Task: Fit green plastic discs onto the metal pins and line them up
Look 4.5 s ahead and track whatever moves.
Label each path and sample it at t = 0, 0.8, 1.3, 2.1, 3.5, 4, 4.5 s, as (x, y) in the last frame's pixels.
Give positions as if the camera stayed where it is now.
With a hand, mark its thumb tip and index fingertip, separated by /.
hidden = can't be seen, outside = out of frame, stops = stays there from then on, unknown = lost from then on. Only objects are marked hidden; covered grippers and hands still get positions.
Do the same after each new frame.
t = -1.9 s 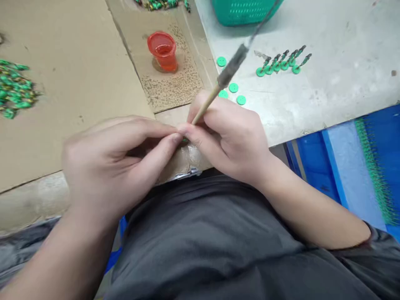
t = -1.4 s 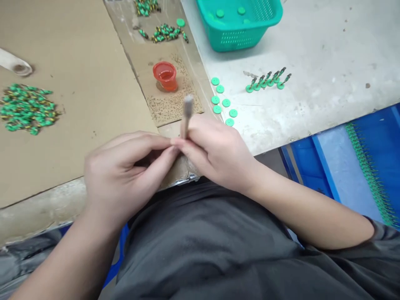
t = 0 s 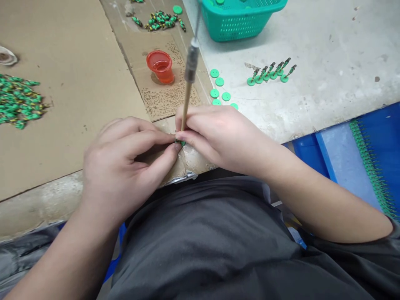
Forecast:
wooden stick tool with metal tip: (189, 86) (267, 113) (252, 119) (241, 128) (340, 108) hidden (248, 88)
green disc with green and gold pin: (181, 142) (179, 143) (175, 153) (166, 134) hidden hidden hidden
green plastic disc: (234, 107) (234, 107) (234, 107) (234, 107) (234, 107) (205, 122) (168, 142)
left hand: (176, 143)/(177, 143) (167, 143)/(175, 137) (157, 142)/(169, 151) (156, 97)/(161, 129) (238, 76)/(231, 85) (220, 107)/(217, 119) (159, 157)/(174, 149)
right hand: (170, 135)/(175, 144) (210, 129)/(209, 141) (207, 135)/(205, 145) (211, 139)/(208, 150) (339, 121)/(304, 121) unknown

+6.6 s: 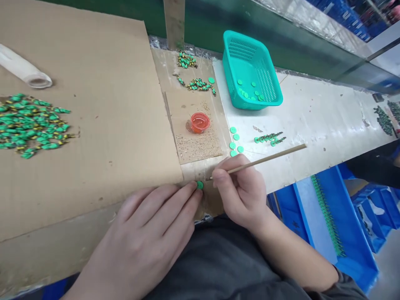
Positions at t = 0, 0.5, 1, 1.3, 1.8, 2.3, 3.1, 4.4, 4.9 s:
wooden stick tool with metal tip: (256, 163) (253, 166) (261, 166) (268, 163) (270, 162) (266, 177) (260, 177) (237, 66) (223, 73)
left hand: (190, 212)/(200, 194) (188, 210)/(208, 195) (188, 211)/(212, 194) (188, 208)/(204, 195) (197, 196)/(197, 192) (190, 210)/(203, 195) (192, 210)/(208, 196) (192, 207)/(204, 195) (193, 208)/(203, 194)
right hand: (212, 172)/(217, 184) (205, 181)/(213, 195) (209, 181)/(216, 194) (220, 174)/(224, 189) (223, 176)/(226, 188) (207, 186)/(214, 199) (202, 188)/(210, 200) (203, 93)/(222, 117) (196, 94)/(217, 117)

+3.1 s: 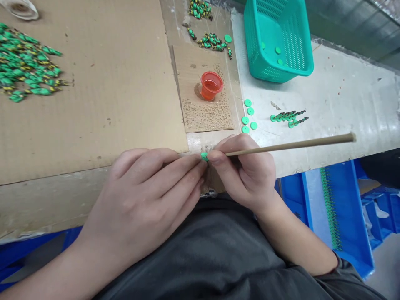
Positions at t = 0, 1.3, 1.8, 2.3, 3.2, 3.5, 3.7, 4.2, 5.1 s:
wooden stick tool with metal tip: (280, 147) outside outside (295, 127) (262, 136) (262, 152) (270, 154) (263, 148) (233, 178)
left hand: (194, 181)/(212, 170) (194, 178)/(208, 167) (195, 179)/(208, 166) (193, 179)/(211, 168) (195, 182)/(214, 169) (194, 181)/(211, 169) (194, 182)/(211, 169) (195, 181)/(213, 169) (182, 189)/(203, 185)
right hand: (207, 155)/(216, 170) (219, 24)/(240, 68) (209, 30)/(233, 71) (229, 127)/(231, 148) (209, 147)/(216, 163) (208, 154)/(213, 170) (211, 155)/(216, 171) (209, 153)/(215, 168) (218, 167)/(212, 167)

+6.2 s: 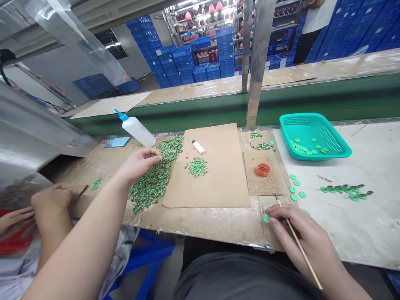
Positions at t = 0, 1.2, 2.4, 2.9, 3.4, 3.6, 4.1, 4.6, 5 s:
wooden stick tool with metal tip: (297, 240) (316, 253) (314, 207) (327, 211) (326, 207) (325, 206) (313, 208) (311, 205) (308, 203)
green plastic disc: (266, 218) hidden (273, 214) (275, 215) stops
green and gold pin: hidden (268, 221) (272, 211) (274, 213) hidden hidden hidden (272, 213) hidden
left hand: (163, 148)/(158, 140) (263, 213)/(262, 215) (268, 212)/(272, 213) (272, 215)/(272, 214) (273, 214)/(273, 215) (272, 213)/(272, 214) (272, 212)/(272, 215) (269, 213)/(268, 212) (270, 213)/(269, 213)
right hand: (274, 219)/(271, 220) (284, 225)/(277, 219) (300, 212)/(298, 219) (298, 216)/(295, 220) (290, 210)/(306, 221) (288, 209)/(306, 221) (281, 213)/(289, 219) (283, 212)/(283, 212) (279, 210)/(279, 213)

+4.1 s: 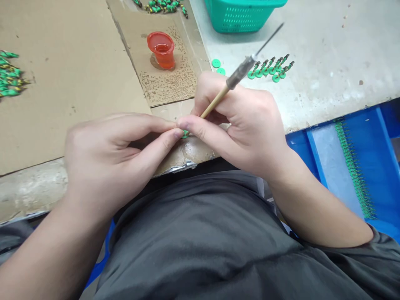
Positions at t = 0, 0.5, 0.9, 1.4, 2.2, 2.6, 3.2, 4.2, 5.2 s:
wooden stick tool with metal tip: (224, 92) (223, 88) (220, 88) (204, 98) (211, 99) (199, 107) (232, 77) (226, 101) (268, 94)
green plastic disc: (185, 133) (184, 133) (185, 136) (185, 136) (185, 136) (186, 134) (188, 131) (189, 137) (192, 130)
green and gold pin: hidden (181, 131) hidden hidden hidden hidden (184, 127) (186, 134) (192, 127)
left hand: (176, 128)/(181, 133) (174, 131)/(177, 131) (176, 131)/(178, 132) (177, 130)/(180, 136) (177, 129)/(180, 135) (173, 130)/(178, 138) (177, 136)/(185, 125) (182, 135)/(183, 139) (179, 133)/(189, 128)
right hand: (176, 119)/(193, 126) (178, 114)/(187, 119) (171, 114)/(184, 124) (166, 119)/(170, 122) (174, 115)/(186, 136) (166, 122)/(168, 131) (188, 106)/(200, 128) (182, 121)/(189, 134) (215, 104)/(224, 125)

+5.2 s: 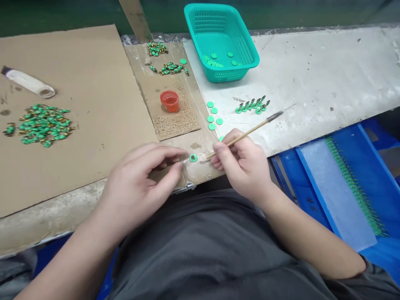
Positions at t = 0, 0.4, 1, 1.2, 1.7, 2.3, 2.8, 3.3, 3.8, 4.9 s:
wooden stick tool with metal tip: (247, 133) (241, 142) (235, 147) (239, 154) (288, 155) (297, 134) (313, 143) (194, 49) (173, 55) (213, 140)
green plastic disc: (193, 158) (182, 164) (162, 174) (199, 148) hidden hidden hidden hidden hidden hidden
green and gold pin: (193, 156) (178, 154) (156, 159) (192, 142) hidden hidden hidden hidden hidden hidden
green plastic disc: (221, 138) (221, 138) (221, 138) (221, 138) (221, 138) (221, 136) (177, 153) (173, 151) (179, 157) (176, 152)
left hand: (183, 162)/(191, 157) (181, 145)/(185, 152) (152, 144)/(173, 156) (204, 133)/(192, 142) (256, 99)/(251, 105) (220, 136)/(219, 138) (169, 162)/(178, 156) (164, 175)/(180, 164) (168, 180)/(183, 169) (171, 179)/(185, 165)
right hand: (209, 143)/(217, 155) (209, 151)/(215, 161) (209, 154)/(210, 168) (220, 157)/(221, 171) (274, 153)/(269, 167) (302, 137)/(272, 141) (307, 160)/(264, 107) (164, 63)/(166, 82) (149, 71)/(161, 93) (174, 149)/(180, 157)

